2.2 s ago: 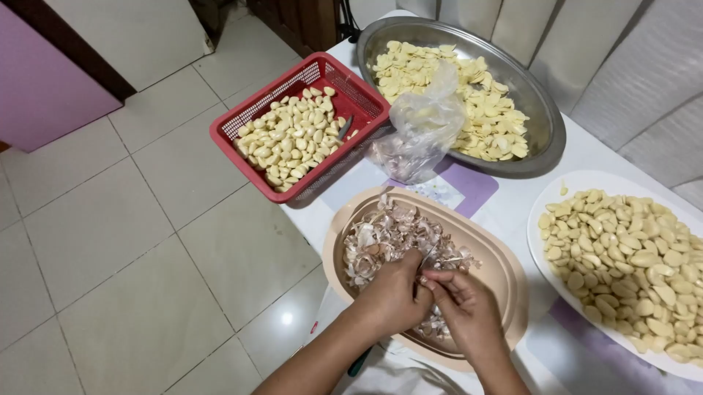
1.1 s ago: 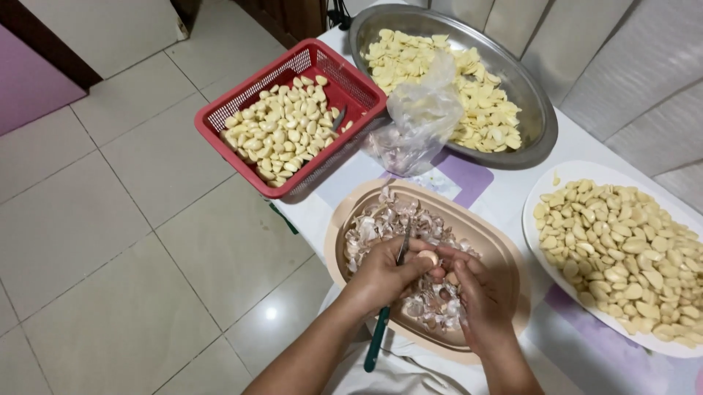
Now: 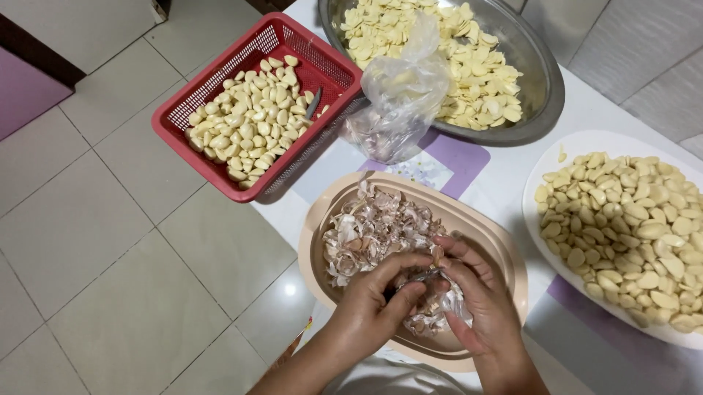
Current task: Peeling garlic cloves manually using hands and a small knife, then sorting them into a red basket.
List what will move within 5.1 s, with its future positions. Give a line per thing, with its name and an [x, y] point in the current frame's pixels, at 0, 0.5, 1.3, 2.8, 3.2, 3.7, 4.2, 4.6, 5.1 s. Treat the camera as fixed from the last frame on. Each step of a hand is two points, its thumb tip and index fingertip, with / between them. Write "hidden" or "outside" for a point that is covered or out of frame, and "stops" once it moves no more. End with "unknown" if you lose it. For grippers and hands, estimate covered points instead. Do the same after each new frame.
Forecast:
small knife with green handle: [398, 286] [396, 285] hidden hidden [394, 281] [393, 290] [352, 372] [363, 376] [387, 280]
small garlic clove: [437, 255] [435, 259] [435, 273] [417, 279] [427, 264] [425, 269] [421, 271] [431, 276] [438, 269]
left hand: [419, 292]/[432, 265] [417, 289]/[429, 274] [409, 275]/[422, 263] [381, 255]/[392, 235] [409, 300]/[417, 263] [410, 301]/[424, 269] [402, 287]/[417, 269] [410, 301]/[424, 279] [398, 297]/[403, 255]
right hand: [441, 261]/[439, 242] [435, 271]/[439, 250] [440, 284]/[436, 260] [425, 285]/[423, 252] [434, 274]/[435, 248] [428, 282]/[430, 262] [421, 283]/[419, 261] [434, 280]/[429, 260] [449, 276]/[441, 255]

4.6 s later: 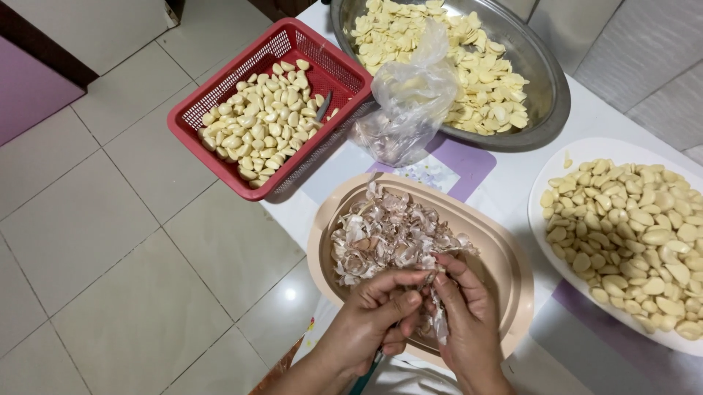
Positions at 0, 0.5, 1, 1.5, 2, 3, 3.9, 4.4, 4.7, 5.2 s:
small knife with green handle: [368, 370] [392, 277] [393, 288] [400, 264] [401, 282] [389, 267] [394, 257] [395, 280] [393, 291] [392, 290]
plump garlic clove: hidden hidden hidden hidden hidden [469, 285] [453, 255] [419, 282] [412, 303] [411, 298]
left hand: [415, 298]/[429, 277] [403, 294]/[408, 253] [413, 295]/[428, 272] [394, 272]/[406, 248] [410, 295]/[430, 264] [395, 275]/[408, 252] [400, 265]/[417, 241] [424, 293]/[419, 281] [424, 326]/[409, 306] [422, 313]/[406, 295]
right hand: [438, 279]/[433, 258] [454, 274]/[446, 254] [441, 281]/[435, 265] [436, 280]/[435, 253] [430, 284]/[434, 263] [436, 280]/[444, 265] [450, 275]/[454, 240] [427, 296]/[424, 269] [421, 313]/[414, 297] [434, 290]/[421, 285]

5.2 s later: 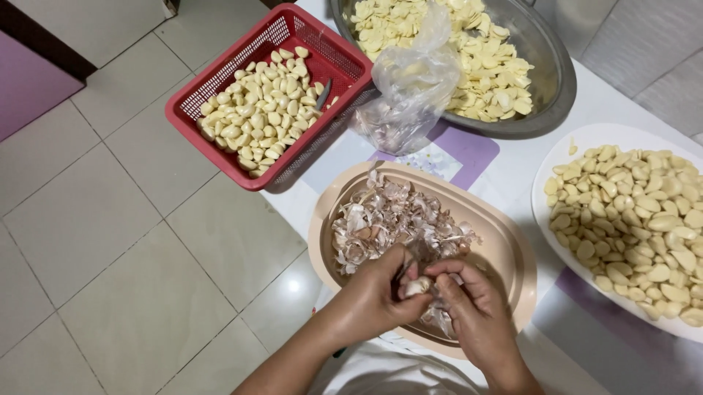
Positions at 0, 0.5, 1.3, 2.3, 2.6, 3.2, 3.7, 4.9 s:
small knife with green handle: [398, 280] [416, 285] [391, 269] [400, 265] [430, 274] [422, 284] [434, 283] [406, 274]
plump garlic clove: [417, 287] [413, 308] [432, 276] [452, 278] [448, 266] [444, 259] [444, 270] [442, 261]
left hand: [428, 303]/[412, 285] [419, 305]/[415, 287] [417, 283]/[420, 265] [404, 276]/[414, 264] [424, 286]/[439, 247] [421, 298]/[447, 267] [410, 298]/[441, 259] [418, 278]/[425, 245]
right hand: [440, 280]/[428, 275] [434, 292]/[423, 285] [433, 278]/[431, 257] [461, 258]/[439, 265] [464, 257]/[437, 245] [457, 270]/[439, 251] [456, 272]/[454, 243] [450, 263]/[441, 240]

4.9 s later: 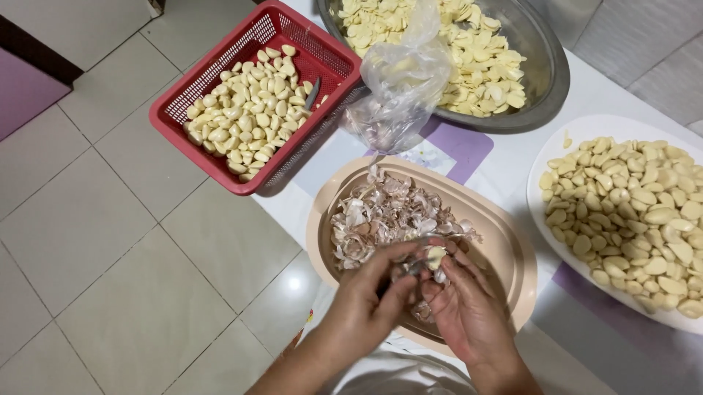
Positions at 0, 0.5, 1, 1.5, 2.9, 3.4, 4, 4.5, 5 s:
small knife with green handle: [400, 273] [404, 277] [400, 271] [400, 273] [402, 255] [399, 277] [385, 287] [394, 250] [404, 282]
left hand: [411, 277]/[417, 243] [414, 284]/[428, 253] [412, 278]/[425, 252] [413, 279]/[428, 255] [398, 267]/[415, 233] [406, 288]/[425, 254] [404, 277]/[423, 260] [388, 263]/[404, 237] [415, 293]/[428, 253]
right hand: [443, 260]/[433, 238] [443, 267]/[440, 243] [441, 264]/[430, 242] [440, 266]/[433, 246] [439, 270]/[432, 251] [439, 269]/[440, 248] [447, 267]/[440, 245] [440, 276]/[444, 246] [439, 281]/[438, 251]

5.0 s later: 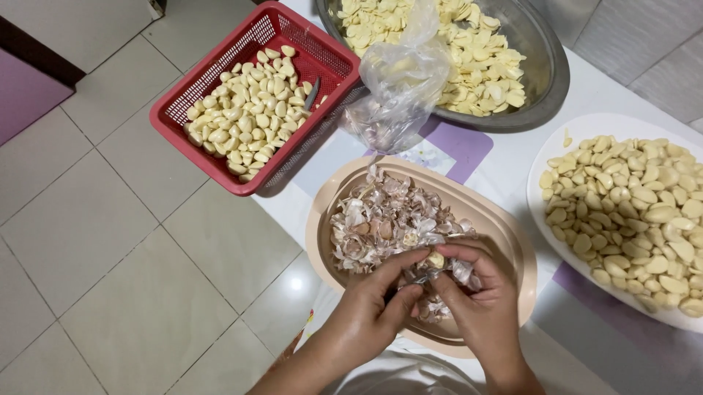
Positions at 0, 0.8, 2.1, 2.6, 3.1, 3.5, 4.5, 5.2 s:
small knife with green handle: [404, 282] [377, 283] [406, 275] [389, 252] [400, 273] [406, 282] [402, 261] [407, 283]
left hand: [415, 293]/[428, 253] [390, 258]/[404, 234] [420, 280]/[433, 260] [397, 263]/[408, 239] [417, 280]/[431, 254] [421, 293]/[437, 252] [402, 272]/[417, 244] [412, 292]/[431, 270]
right hand: [439, 281]/[437, 251] [441, 274]/[450, 250] [430, 276]/[442, 257] [442, 272]/[447, 249] [437, 276]/[452, 255] [443, 279]/[454, 255] [462, 256]/[442, 242] [451, 266]/[433, 254]

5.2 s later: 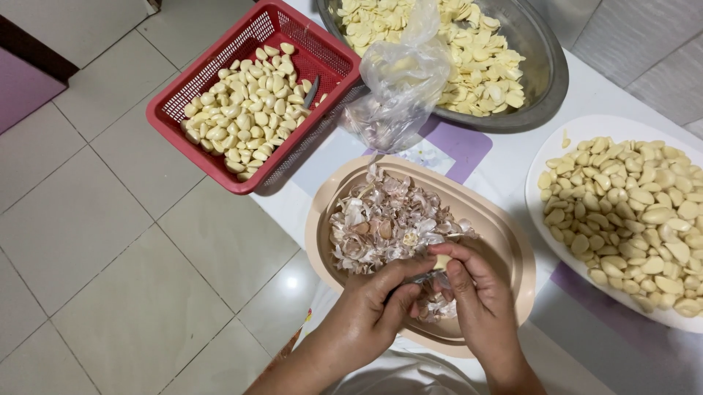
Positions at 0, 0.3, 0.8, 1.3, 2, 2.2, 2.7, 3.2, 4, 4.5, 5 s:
small knife with green handle: [406, 282] [397, 263] [398, 270] [236, 152] [423, 308] [435, 284] [436, 283] [443, 281] [399, 256] [414, 265] [416, 267]
plump garlic clove: [443, 262] [440, 267] [421, 273] hidden hidden hidden hidden hidden hidden hidden hidden
slender garlic clove: hidden hidden hidden [448, 260] [465, 257] [464, 252] [459, 251] [467, 258] [438, 285] [445, 251] [450, 245]
left hand: [412, 292]/[431, 269] [404, 273]/[420, 253] [417, 287]/[417, 240] [249, 128]/[227, 103] [426, 311]/[444, 286] [430, 296]/[449, 262] [439, 294]/[461, 264] [439, 293]/[456, 266] [401, 265]/[417, 240] [414, 279]/[416, 252] [420, 280]/[436, 244]
right hand: [450, 265]/[432, 253] [453, 269]/[432, 256] [428, 277]/[421, 267] [455, 271]/[445, 242] [470, 267]/[471, 238] [471, 263]/[468, 236] [464, 265]/[461, 239] [464, 267]/[465, 241] [446, 290]/[438, 271] [452, 258]/[454, 242] [448, 259]/[455, 250]

